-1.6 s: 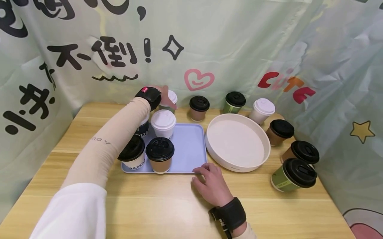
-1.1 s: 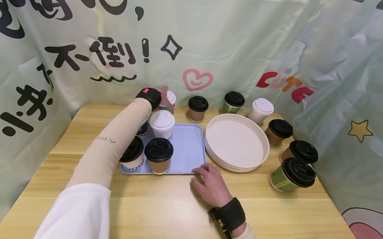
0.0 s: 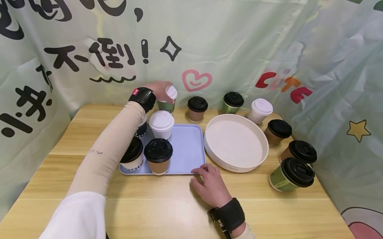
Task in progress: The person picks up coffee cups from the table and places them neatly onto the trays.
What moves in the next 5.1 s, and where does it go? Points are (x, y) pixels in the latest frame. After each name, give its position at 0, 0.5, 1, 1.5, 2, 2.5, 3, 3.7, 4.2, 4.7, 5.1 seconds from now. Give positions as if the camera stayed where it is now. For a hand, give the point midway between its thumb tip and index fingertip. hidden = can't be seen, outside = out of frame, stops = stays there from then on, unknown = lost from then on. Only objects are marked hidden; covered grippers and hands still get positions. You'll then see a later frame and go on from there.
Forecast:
green paper cup with white lid: (168, 99) (169, 88) (181, 96) (185, 108) (188, 113) (191, 117) (192, 119) (187, 127) stops
left hand: (175, 92) (175, 81) (188, 89) (196, 103) (199, 108) (202, 114) (202, 118) (198, 125) stops

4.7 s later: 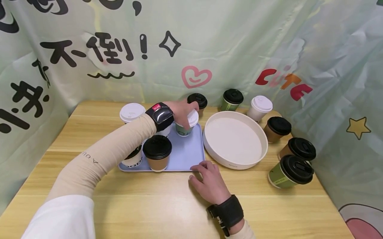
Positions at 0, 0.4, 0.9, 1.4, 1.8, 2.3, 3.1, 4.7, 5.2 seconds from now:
left hand: (197, 120) (197, 121) (198, 121) (197, 121) (197, 121) (197, 119) (199, 97) unknown

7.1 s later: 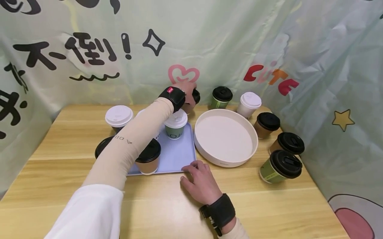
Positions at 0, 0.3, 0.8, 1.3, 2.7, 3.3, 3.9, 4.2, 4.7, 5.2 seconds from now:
brown paper cup with black lid: (190, 101) (193, 86) (181, 101) (173, 129) (177, 149) (177, 151) stops
left hand: (197, 96) (200, 82) (192, 96) (184, 128) (182, 146) (181, 148) stops

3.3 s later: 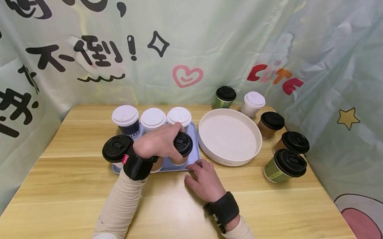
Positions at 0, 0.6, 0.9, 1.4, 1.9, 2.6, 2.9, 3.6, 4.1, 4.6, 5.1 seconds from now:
left hand: (185, 147) (185, 147) (185, 148) (185, 149) (185, 149) (187, 148) (193, 143) (212, 143) (217, 154) stops
right hand: (190, 174) (190, 173) (190, 174) (190, 174) (190, 174) (190, 174) (190, 173) (211, 169) (262, 149) (284, 141) (285, 149)

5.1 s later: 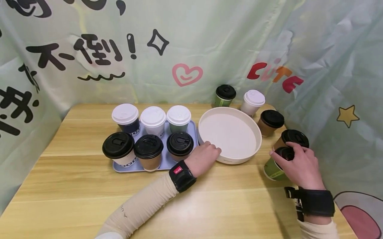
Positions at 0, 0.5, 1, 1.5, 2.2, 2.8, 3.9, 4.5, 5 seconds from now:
green paper cup with black lid: (281, 164) (279, 163) (279, 150) (258, 126) (224, 112) (220, 112) (212, 114) stops
right hand: (285, 148) (281, 150) (283, 138) (261, 116) (226, 102) (220, 101) (212, 104) stops

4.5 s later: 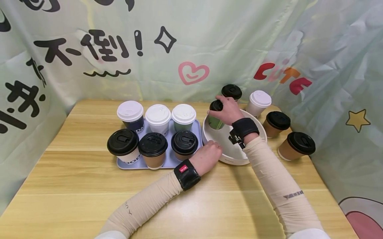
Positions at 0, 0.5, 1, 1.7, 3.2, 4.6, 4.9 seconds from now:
green paper cup with black lid: (231, 93) (231, 93) (231, 93) (228, 95) (234, 86) (233, 131) (229, 132)
right hand: (216, 104) (216, 104) (230, 88) (234, 87) (240, 78) (238, 129) (234, 130)

